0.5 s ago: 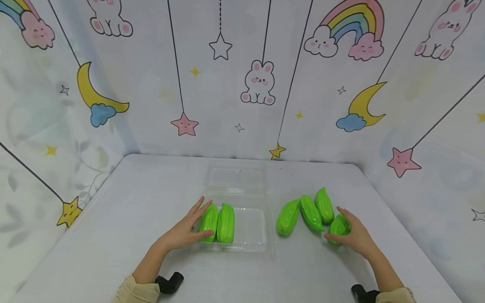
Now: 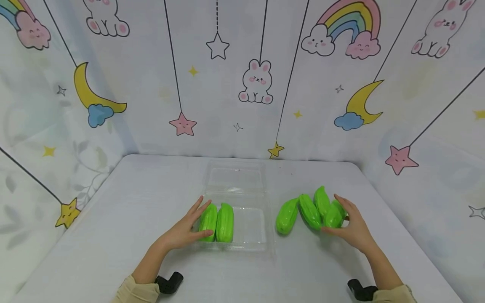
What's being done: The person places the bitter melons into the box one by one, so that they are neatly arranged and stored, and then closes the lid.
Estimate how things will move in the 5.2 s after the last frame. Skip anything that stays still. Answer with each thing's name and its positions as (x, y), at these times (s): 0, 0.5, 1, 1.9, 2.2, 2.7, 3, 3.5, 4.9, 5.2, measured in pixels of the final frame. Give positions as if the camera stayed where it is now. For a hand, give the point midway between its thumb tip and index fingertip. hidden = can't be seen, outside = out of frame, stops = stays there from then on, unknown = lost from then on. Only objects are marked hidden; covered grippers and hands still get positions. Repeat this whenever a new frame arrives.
green bitter melon: (333, 218) (321, 209) (305, 203) (284, 198) (279, 198) (267, 202) (262, 204) (254, 207) (245, 222) (243, 223)
right hand: (331, 212) (320, 206) (303, 201) (281, 196) (275, 197) (263, 201) (259, 203) (251, 207) (239, 221) (236, 222)

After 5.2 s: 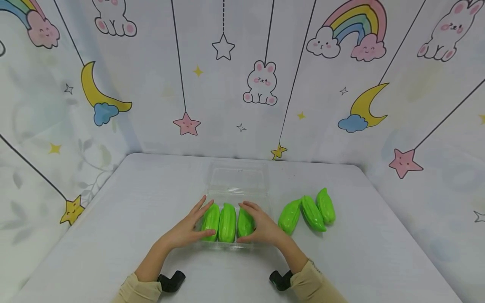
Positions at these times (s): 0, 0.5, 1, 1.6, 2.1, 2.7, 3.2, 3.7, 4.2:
right hand: (239, 223) (235, 225) (234, 225) (237, 220) (243, 213) (253, 208) (266, 205) (278, 204) (293, 203)

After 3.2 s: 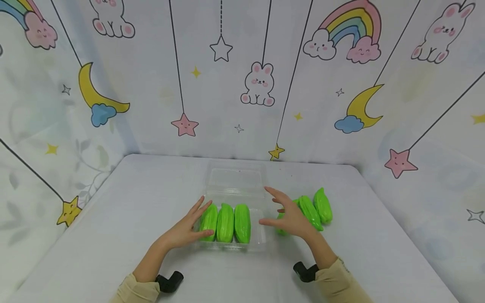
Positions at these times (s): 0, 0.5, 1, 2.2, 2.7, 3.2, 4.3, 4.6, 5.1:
right hand: (263, 205) (276, 204) (290, 202) (303, 201) (308, 200) (314, 200) (321, 201) stops

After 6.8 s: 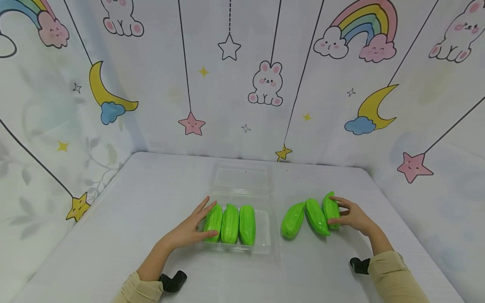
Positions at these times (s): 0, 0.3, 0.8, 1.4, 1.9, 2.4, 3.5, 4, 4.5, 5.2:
green bitter melon: (331, 210) (333, 210) (335, 208) (331, 203) (323, 202) (315, 202) (301, 204) (290, 204) (280, 205) (266, 215)
right hand: (332, 210) (334, 210) (338, 208) (333, 203) (325, 202) (316, 203) (300, 205) (290, 205) (279, 207) (263, 218)

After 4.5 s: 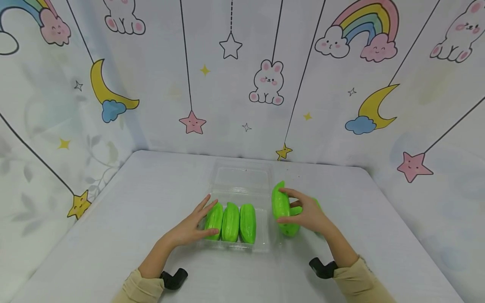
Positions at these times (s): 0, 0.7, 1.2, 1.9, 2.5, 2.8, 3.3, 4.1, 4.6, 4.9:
green bitter melon: (281, 204) (267, 213) (264, 217) (264, 221) stops
right hand: (280, 206) (263, 216) (258, 220) (258, 226) (257, 226) (259, 223) (264, 213) (274, 205) (285, 203) (292, 202)

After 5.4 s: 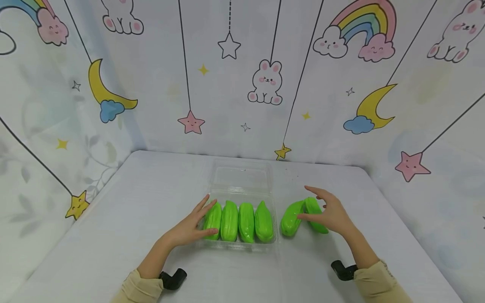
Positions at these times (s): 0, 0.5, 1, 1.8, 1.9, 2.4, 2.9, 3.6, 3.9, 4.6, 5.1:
green bitter melon: (315, 215) (315, 215) (315, 215) (315, 215) (315, 215) (316, 216) (316, 217) (317, 215) (318, 213) (311, 209) (299, 206)
right hand: (304, 202) (311, 204) (314, 207) (314, 210) (314, 210) (314, 212) (315, 212) (317, 212) (318, 210) (310, 207) (298, 204)

